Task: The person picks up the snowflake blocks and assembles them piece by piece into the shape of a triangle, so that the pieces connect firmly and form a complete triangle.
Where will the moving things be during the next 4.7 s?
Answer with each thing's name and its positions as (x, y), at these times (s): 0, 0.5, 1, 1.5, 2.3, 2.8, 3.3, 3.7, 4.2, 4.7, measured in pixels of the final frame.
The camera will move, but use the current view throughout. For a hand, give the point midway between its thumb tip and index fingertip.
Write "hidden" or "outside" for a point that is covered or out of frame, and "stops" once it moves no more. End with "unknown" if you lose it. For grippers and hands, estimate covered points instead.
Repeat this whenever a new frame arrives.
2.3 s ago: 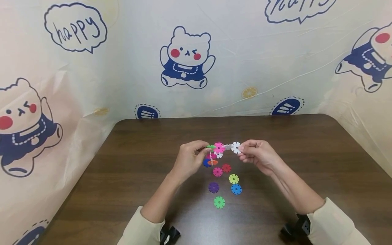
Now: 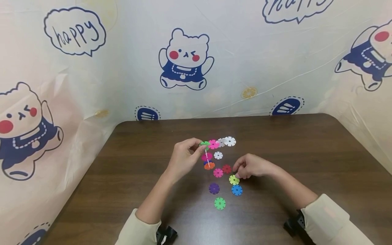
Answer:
yellow snowflake block: (234, 180) (234, 180) (234, 179) (235, 172) (240, 141) (239, 143) (239, 144) stops
right hand: (230, 174) (230, 179) (230, 180) (231, 170) (239, 141) (238, 142) (237, 144) stops

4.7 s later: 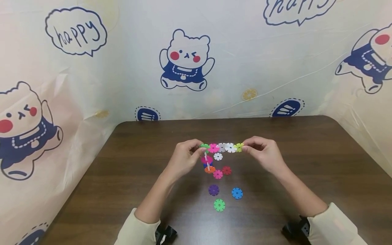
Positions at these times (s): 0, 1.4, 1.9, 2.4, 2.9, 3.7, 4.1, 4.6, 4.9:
multicolored snowflake block chain: (212, 150) (200, 169) (200, 169) (200, 170) (198, 170) (199, 171) (200, 172) (201, 169) (200, 173)
yellow snowflake block: (239, 148) (221, 146) (220, 146) (219, 147) (218, 148) (218, 150) (219, 152) stops
red snowflake block: (227, 171) (227, 171) (227, 171) (228, 169) (231, 151) (229, 147) (228, 150) (228, 151) (227, 154)
left hand: (201, 150) (211, 149) (209, 148) (209, 149) (208, 151) (209, 153) stops
right hand: (237, 147) (223, 158) (223, 171) (226, 168) (229, 152) (226, 149) (226, 152) (225, 153) (224, 155)

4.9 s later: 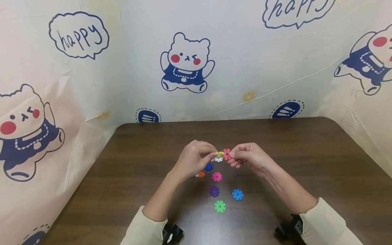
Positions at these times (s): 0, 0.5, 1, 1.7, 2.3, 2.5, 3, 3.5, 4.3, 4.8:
multicolored snowflake block chain: (200, 174) (203, 174) (205, 177) (208, 171) (216, 157) (216, 157) (203, 171) (202, 173) stops
yellow snowflake block: (220, 154) (220, 154) (219, 152) (221, 150) (221, 154) (221, 153) (216, 148) stops
red snowflake block: (227, 154) (228, 154) (226, 152) (229, 149) (228, 154) (228, 153) (224, 148) (222, 144) (224, 144) (222, 141)
right hand: (224, 156) (224, 156) (225, 154) (226, 152) (224, 155) (223, 155) (222, 151) (223, 148) (223, 150) (227, 172)

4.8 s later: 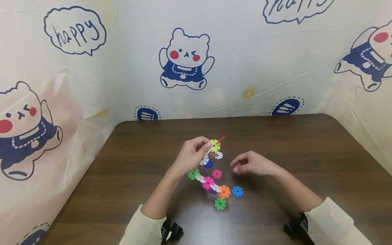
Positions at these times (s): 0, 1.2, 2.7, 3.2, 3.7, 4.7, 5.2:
red snowflake block: (222, 139) (220, 137) (225, 148) (225, 150) (226, 148) stops
light blue snowflake block: (238, 191) (238, 191) (235, 145) (233, 147) (233, 144) stops
right hand: (227, 169) (234, 191) (233, 143) stops

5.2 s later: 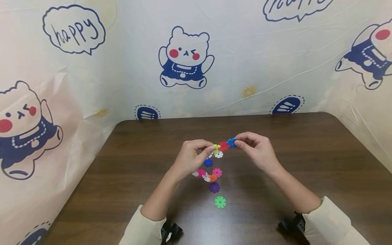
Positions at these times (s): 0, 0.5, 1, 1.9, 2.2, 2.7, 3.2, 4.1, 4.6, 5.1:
multicolored snowflake block chain: (203, 170) (204, 170) (204, 169) (200, 154) (200, 154) (203, 139) (203, 125) (208, 140) (196, 151) (193, 150)
yellow snowflake block: (216, 148) (217, 148) (216, 147) (201, 132) (202, 130) (210, 116) (213, 108) (209, 131) (206, 146) (202, 147)
red snowflake block: (224, 146) (225, 145) (223, 144) (206, 125) (208, 123) (217, 110) (220, 103) (204, 138) (211, 145) (208, 146)
light blue snowflake block: (232, 143) (233, 142) (232, 140) (212, 118) (214, 116) (224, 103) (228, 97) (209, 137) (215, 141) (212, 143)
left hand: (210, 149) (210, 148) (209, 147) (195, 131) (195, 130) (192, 131) (220, 151) (208, 145) (185, 131) (181, 131)
right hand: (230, 142) (230, 142) (230, 144) (221, 165) (221, 165) (223, 157) (223, 153) (219, 147) (219, 148) (214, 153)

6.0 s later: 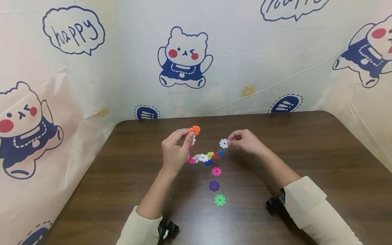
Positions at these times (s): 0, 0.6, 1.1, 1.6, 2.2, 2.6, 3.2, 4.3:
multicolored snowflake block chain: (197, 156) (202, 162) (207, 161) (210, 158) (211, 156) (209, 153) (203, 149) (200, 147)
yellow snowflake block: (210, 156) (219, 164) (226, 162) (228, 158) (227, 156) (226, 152) (219, 148) (216, 143)
red snowflake block: (216, 156) (225, 165) (233, 163) (232, 160) (232, 157) (232, 154) hidden (223, 141)
light blue snowflake block: (221, 153) (231, 164) (237, 163) hidden hidden hidden hidden (229, 138)
white snowflake block: (224, 144) (222, 135) (217, 137) (217, 137) (217, 137) (215, 135) (205, 129) (199, 124)
left hand: (188, 132) (196, 136) (199, 137) (201, 137) (203, 139) (201, 136) (190, 131) (183, 127)
right hand: (223, 143) (219, 134) (215, 135) (213, 136) (214, 136) (210, 135) (214, 144) (212, 173)

